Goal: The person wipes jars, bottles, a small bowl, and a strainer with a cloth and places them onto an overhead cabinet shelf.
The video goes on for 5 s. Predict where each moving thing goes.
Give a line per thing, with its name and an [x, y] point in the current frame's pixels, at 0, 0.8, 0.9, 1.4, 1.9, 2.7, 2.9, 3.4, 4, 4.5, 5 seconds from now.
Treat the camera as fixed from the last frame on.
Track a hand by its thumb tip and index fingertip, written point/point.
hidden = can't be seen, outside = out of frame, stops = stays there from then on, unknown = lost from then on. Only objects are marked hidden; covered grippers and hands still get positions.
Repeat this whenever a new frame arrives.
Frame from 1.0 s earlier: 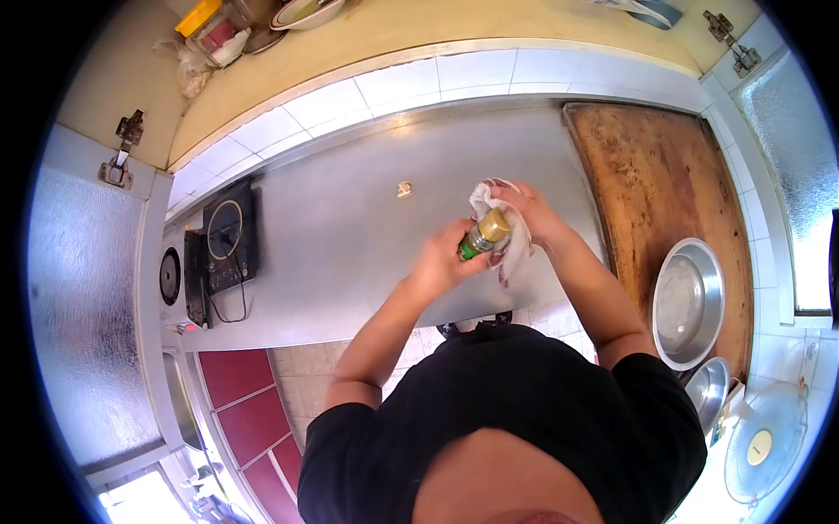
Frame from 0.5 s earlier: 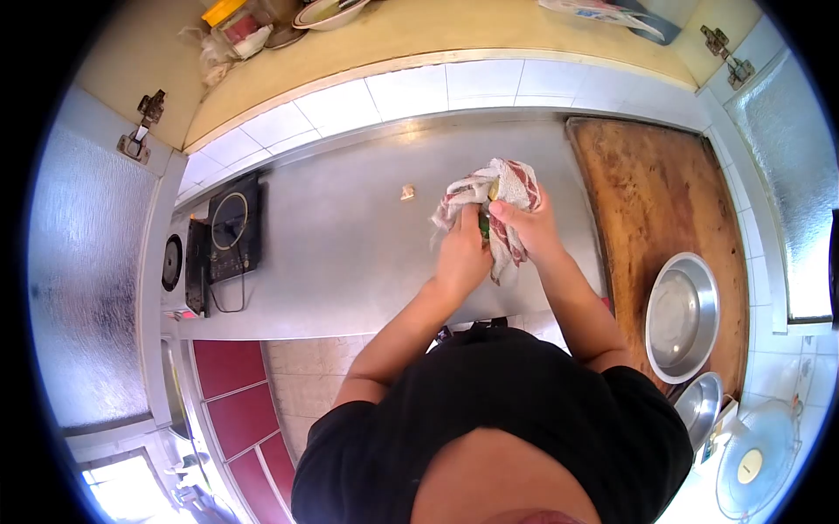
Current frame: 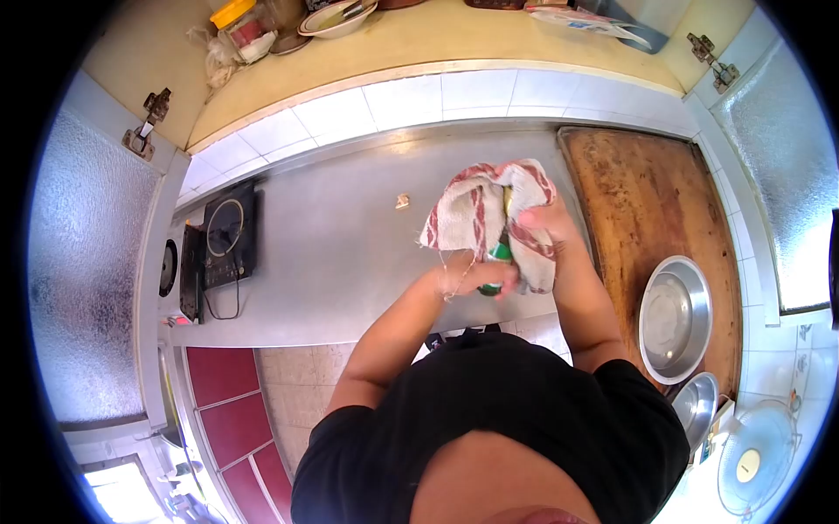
small glass bottle with green label and gold cap: [499, 245] [487, 180] [494, 188] [503, 203] [499, 196] [454, 191] [450, 209] [455, 196] [445, 213] [489, 249] [547, 249]
white cloth with red stripes: [485, 216] [520, 214] [505, 210] [511, 206] [512, 205] [476, 211] [498, 239] [461, 210] [467, 251] [490, 303] [536, 277]
left hand: [511, 275]/[510, 273] [491, 223]/[469, 198] [500, 235]/[477, 203] [520, 249]/[512, 227] [513, 241]/[504, 212] [462, 156]/[451, 146] [431, 148]/[426, 147] [454, 154]/[434, 159] [426, 151]/[410, 158] [499, 185]/[484, 182] [570, 212]/[559, 211]
right hand: [520, 217]/[503, 165] [539, 179]/[521, 153] [499, 177]/[503, 153] [512, 188]/[503, 154] [506, 180]/[502, 153] [454, 223]/[472, 176] [471, 239]/[466, 192] [450, 224]/[465, 177] [460, 257]/[463, 215] [502, 272]/[464, 253] [530, 284]/[530, 259]

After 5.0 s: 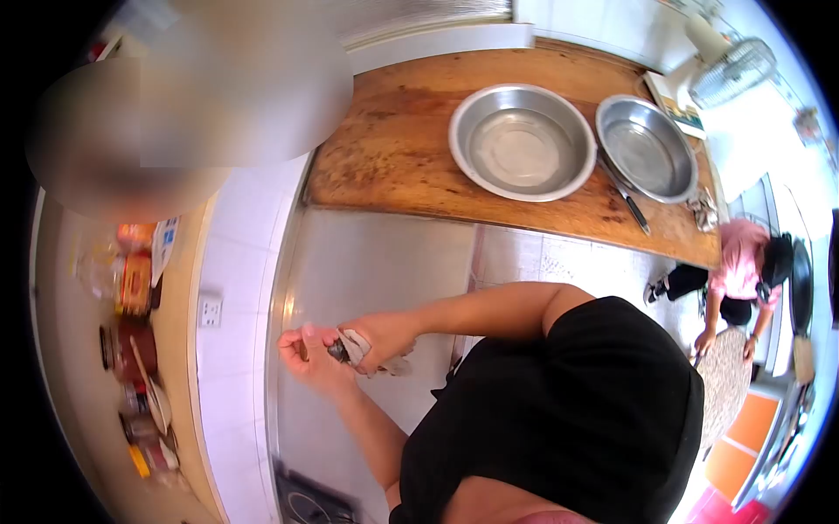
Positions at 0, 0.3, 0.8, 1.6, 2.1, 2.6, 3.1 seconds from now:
small glass bottle with green label and gold cap: [337, 350] [361, 326] [398, 334] [259, 495] [149, 479] [147, 442] hidden
white cloth with red stripes: [371, 352] [423, 346] [439, 333] [348, 370] stops
left hand: [303, 326]/[303, 332] [306, 298]/[307, 306] [381, 318]/[361, 331] [223, 486]/[227, 505] [99, 461]/[104, 469] [109, 423]/[107, 431] [116, 408]/[104, 416]
right hand: [365, 373]/[350, 357] [395, 315]/[384, 334] [402, 309]/[397, 323] [357, 393]/[349, 388] [268, 424]/[254, 416] [245, 471]/[235, 473] [255, 457]/[251, 454]

